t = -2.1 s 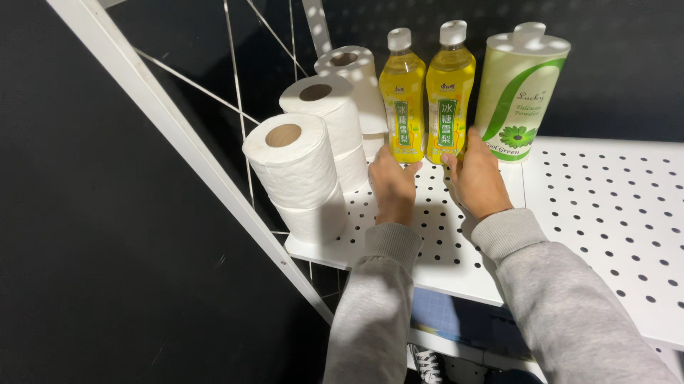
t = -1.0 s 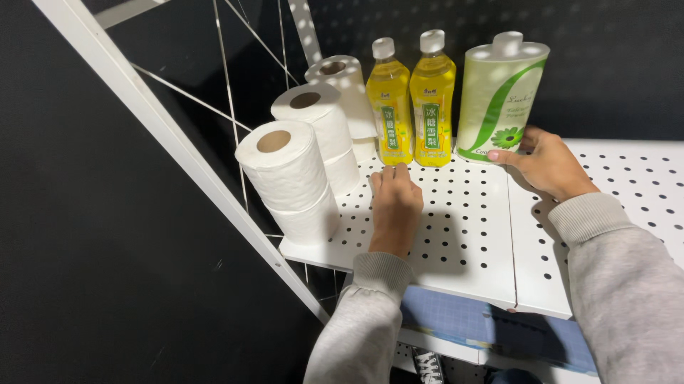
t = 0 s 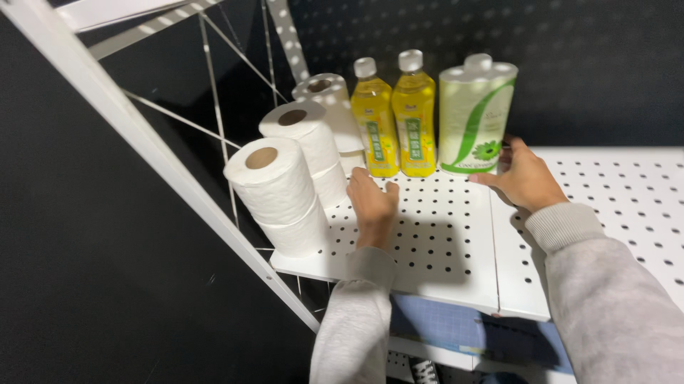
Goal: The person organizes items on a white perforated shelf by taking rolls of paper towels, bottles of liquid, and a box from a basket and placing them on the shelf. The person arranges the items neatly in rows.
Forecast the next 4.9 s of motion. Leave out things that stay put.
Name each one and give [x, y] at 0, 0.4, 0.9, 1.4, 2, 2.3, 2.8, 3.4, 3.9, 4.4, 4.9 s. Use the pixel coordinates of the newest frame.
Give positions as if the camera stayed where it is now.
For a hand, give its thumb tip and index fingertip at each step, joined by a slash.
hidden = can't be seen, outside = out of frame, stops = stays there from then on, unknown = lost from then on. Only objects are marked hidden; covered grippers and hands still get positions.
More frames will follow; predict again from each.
green and white talcum powder bottle: [476, 118] [460, 125] stops
blue talcum powder bottle: hidden hidden outside outside outside outside [605, 200] [564, 124] [562, 124] [554, 125] [552, 124]
left hand: [388, 184]/[369, 174] [388, 205]/[382, 188] [609, 357]/[616, 342] outside outside outside [576, 243]/[536, 204] [534, 190]/[501, 158] [517, 191]/[493, 166] [510, 193]/[489, 171] [510, 195]/[490, 172]
right hand: [469, 180]/[498, 143] [481, 193]/[520, 149] [591, 377]/[609, 319] outside outside outside [570, 219]/[605, 188] [522, 176]/[554, 150] [526, 173]/[556, 152] stops

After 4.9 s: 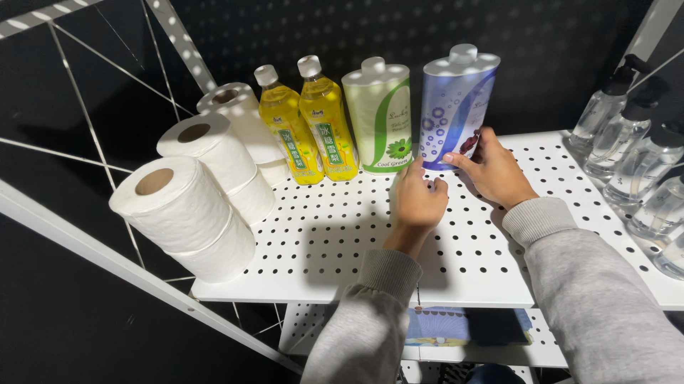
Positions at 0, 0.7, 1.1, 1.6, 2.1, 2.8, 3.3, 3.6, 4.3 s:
left hand: [436, 180]/[418, 160] [452, 219]/[458, 222] [452, 220]/[458, 223] [452, 218]/[459, 218] [455, 217]/[461, 220] [498, 273]/[501, 259] outside outside outside
right hand: [444, 155]/[469, 140] [453, 170]/[482, 131] [456, 169]/[485, 130] [462, 170]/[494, 132] [462, 167]/[495, 132] [521, 291]/[506, 258] outside outside outside

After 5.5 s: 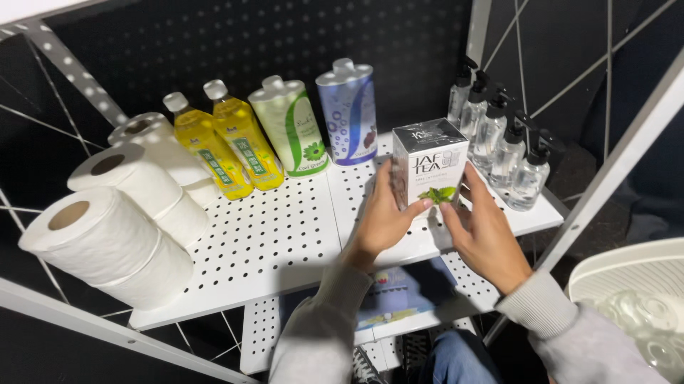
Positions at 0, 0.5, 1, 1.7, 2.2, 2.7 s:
white and black JAF TEA box: [430, 166] [418, 120] [415, 121] stops
left hand: [432, 198]/[389, 156] [409, 153]/[386, 139] [397, 166]/[390, 150] [407, 169]/[388, 148] [434, 239]/[433, 220] [477, 281]/[480, 255]
right hand: [439, 201]/[465, 157] [425, 159]/[445, 131] [438, 161]/[439, 136] [431, 167]/[446, 138] [459, 260]/[452, 227] outside

